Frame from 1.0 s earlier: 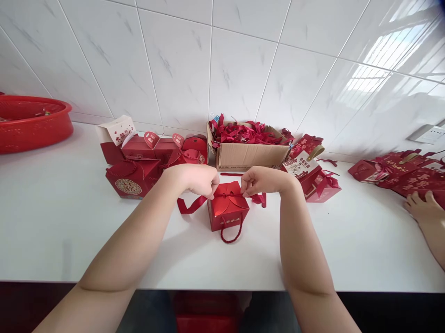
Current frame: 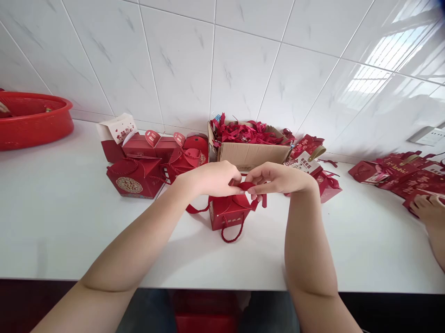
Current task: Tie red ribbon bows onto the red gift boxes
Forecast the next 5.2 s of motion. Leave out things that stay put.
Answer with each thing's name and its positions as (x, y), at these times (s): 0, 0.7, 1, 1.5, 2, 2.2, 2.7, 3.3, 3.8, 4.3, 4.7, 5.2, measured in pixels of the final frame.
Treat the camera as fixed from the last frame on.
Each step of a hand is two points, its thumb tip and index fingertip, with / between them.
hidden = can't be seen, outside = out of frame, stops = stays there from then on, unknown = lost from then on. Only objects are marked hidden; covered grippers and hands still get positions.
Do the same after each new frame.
red satin ribbon: (245, 188) (246, 177) (250, 178) (244, 180) (241, 182) (240, 183) (240, 187) (238, 192) (241, 195) (244, 206) (244, 189) (238, 195)
left hand: (242, 193)/(229, 193) (238, 175)/(232, 182) (241, 173)/(238, 180) (239, 182)/(246, 178) (237, 170)/(236, 173) (236, 174)/(233, 182) (239, 176)/(244, 179) (243, 184)/(238, 185) (249, 182)/(240, 184) (241, 208)/(243, 203) (224, 218)/(222, 221) (229, 193)/(217, 190)
right hand: (250, 194)/(248, 197) (245, 184)/(258, 189) (250, 180)/(256, 190) (248, 182)/(248, 184) (242, 187)/(240, 183) (237, 188)/(234, 183) (233, 192)/(239, 200) (234, 192)/(240, 195) (240, 188)/(236, 188) (239, 188)/(241, 196) (241, 186)/(246, 195) (243, 187)/(244, 195)

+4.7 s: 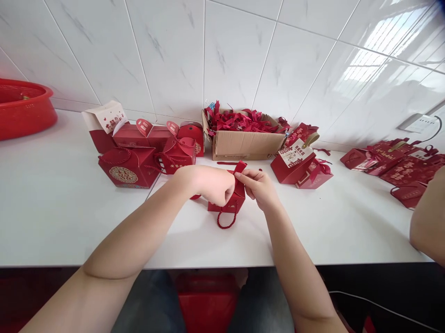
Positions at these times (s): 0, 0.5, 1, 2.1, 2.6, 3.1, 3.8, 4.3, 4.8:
red satin ribbon: (238, 176) (233, 182) (233, 182) (233, 185) (226, 182) (228, 176) stops
left hand: (220, 203)/(218, 207) (224, 180)/(212, 178) (223, 176)/(209, 180) (227, 186)/(230, 189) (224, 170)/(221, 168) (232, 175)/(228, 178) (228, 178)/(229, 175) (222, 173)/(225, 174) (225, 181)/(229, 172)
right hand: (236, 173)/(240, 182) (237, 174)/(239, 182) (237, 178)/(237, 184) (234, 186)/(225, 185) (223, 185)/(230, 196) (227, 179)/(227, 190) (233, 176)/(239, 172) (228, 179)/(226, 181) (228, 181)/(230, 186)

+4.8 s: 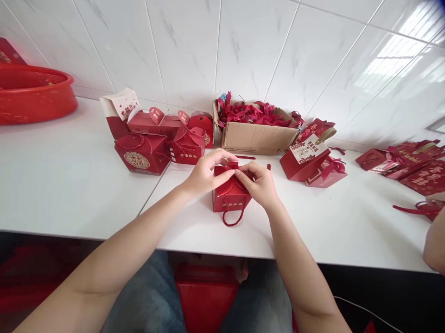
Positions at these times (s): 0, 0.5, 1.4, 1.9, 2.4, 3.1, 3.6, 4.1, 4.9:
small red gift box with cord handle: (232, 193) (231, 193) (230, 191) (232, 191) (231, 190) (223, 193) stops
red satin ribbon: (234, 168) (233, 168) (236, 166) (236, 170) (236, 169) (234, 177) stops
left hand: (233, 171)/(237, 163) (234, 174)/(236, 153) (235, 173)/(234, 170) (229, 168)/(228, 171) (230, 170)/(230, 171) (226, 171)/(226, 172) (226, 173)/(225, 174) (223, 171)/(223, 173) (218, 174)/(215, 177)
right hand: (236, 171)/(237, 177) (236, 169)/(233, 178) (240, 166)/(234, 170) (242, 165)/(236, 171) (244, 161)/(231, 172) (245, 175)/(240, 174) (240, 174)/(247, 180) (241, 173)/(235, 166) (250, 174)/(229, 176)

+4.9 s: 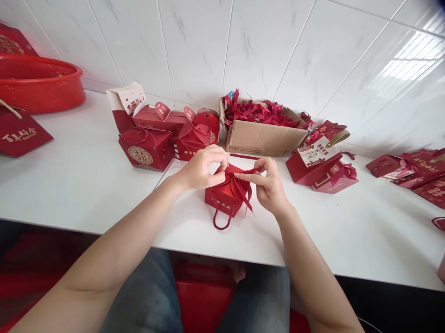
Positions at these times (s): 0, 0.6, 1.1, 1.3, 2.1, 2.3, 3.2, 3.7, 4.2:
small red gift box with cord handle: (226, 194) (227, 194) (233, 201) stops
red satin ribbon: (236, 178) (238, 177) (240, 187) (240, 187) (238, 186) (238, 187) (235, 185) stops
left hand: (222, 173)/(219, 176) (232, 173)/(231, 175) (238, 180)/(240, 182) (238, 179)/(235, 181) (237, 177)/(235, 180) (238, 176)/(232, 180) (236, 174)/(228, 178) stops
right hand: (256, 175)/(234, 176) (250, 175)/(240, 167) (257, 179)/(241, 183) (259, 180)/(241, 185) (258, 183)/(244, 180) (257, 187)/(241, 187) (257, 189)/(238, 188) (256, 190)/(235, 183) (257, 191)/(234, 189)

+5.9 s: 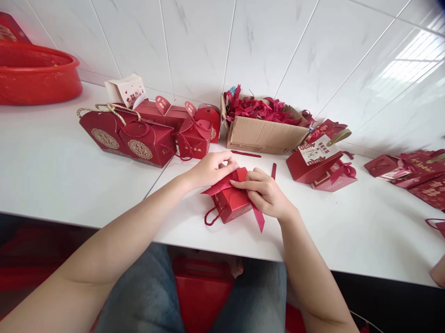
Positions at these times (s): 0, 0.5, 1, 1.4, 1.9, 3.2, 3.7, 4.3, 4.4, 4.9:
small red gift box with cord handle: (232, 197) (230, 199) (231, 199) (231, 199) (230, 200) (242, 211) (239, 173) (237, 175) (236, 175) (233, 176)
red satin ribbon: (229, 183) (228, 185) (237, 184) (237, 183) (235, 185) (247, 197) (244, 159) (240, 160) (239, 160) (232, 161)
left hand: (241, 165)/(233, 172) (237, 166)/(233, 172) (239, 165)/(233, 172) (240, 164)/(234, 171) (238, 166)/(230, 172) (211, 222)/(251, 186) (223, 176)/(235, 154) (230, 156)/(230, 154) (229, 155)/(229, 154) (229, 157)/(224, 157)
right hand: (249, 189)/(228, 186) (247, 191)/(227, 190) (260, 178)/(250, 166) (260, 187)/(240, 182) (260, 191)/(237, 187) (263, 167)/(256, 161) (264, 163)/(266, 149) (230, 183)/(262, 149) (228, 184)/(260, 149) (226, 186)/(235, 161)

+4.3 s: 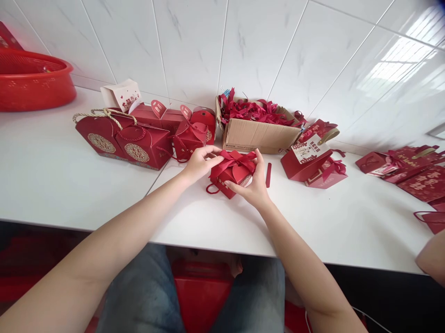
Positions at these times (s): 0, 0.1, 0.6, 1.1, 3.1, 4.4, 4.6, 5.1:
small red gift box with cord handle: (232, 175) (232, 175) (228, 176) (228, 177) (236, 167) (299, 162) stops
red satin ribbon: (235, 161) (234, 161) (228, 162) (227, 162) (240, 153) (305, 152) stops
small red gift box with gold emblem: (190, 141) (190, 141) (190, 141) (190, 141) (190, 141) (221, 157) (227, 162) (225, 163)
left hand: (225, 158)/(226, 156) (224, 157)/(225, 156) (224, 158)/(220, 158) (221, 158)/(217, 158) (220, 158)/(219, 152) (216, 160)/(214, 142) (222, 167)/(226, 149) (222, 169)/(227, 151)
right hand: (226, 183)/(256, 149) (224, 184)/(255, 149) (223, 186)/(230, 161) (223, 185)/(230, 162) unknown

